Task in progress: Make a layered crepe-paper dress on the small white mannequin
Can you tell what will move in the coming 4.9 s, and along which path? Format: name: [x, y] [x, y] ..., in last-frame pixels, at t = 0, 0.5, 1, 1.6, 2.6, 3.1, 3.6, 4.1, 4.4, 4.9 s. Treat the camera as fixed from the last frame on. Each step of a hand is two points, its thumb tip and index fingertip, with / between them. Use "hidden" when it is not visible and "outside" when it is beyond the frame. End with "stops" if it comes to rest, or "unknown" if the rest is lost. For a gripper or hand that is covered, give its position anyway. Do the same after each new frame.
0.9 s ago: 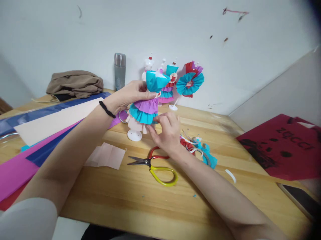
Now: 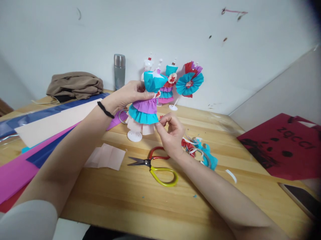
white mannequin in teal, purple and pale pink crepe-paper dress: [146, 105] [146, 105] [146, 104] [143, 96] [146, 99] [149, 103] stops
right hand: [157, 122]/[160, 129] [154, 128]/[157, 132] [160, 125]/[160, 125] [153, 122]/[157, 128] [153, 123]/[157, 127] [155, 119]/[155, 128] [162, 115]/[156, 129] unknown

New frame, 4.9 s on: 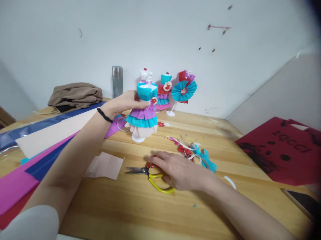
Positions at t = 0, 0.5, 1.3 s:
white mannequin in teal, purple and pale pink crepe-paper dress: [143, 112] [138, 105] [133, 99]
scissors with red and yellow handles: [150, 173] [164, 173] [173, 130]
left hand: [153, 105]/[151, 103] [145, 94]/[146, 94] [143, 89]/[144, 100]
right hand: [167, 174]/[146, 161] [167, 197]/[152, 171] [164, 141]/[164, 119]

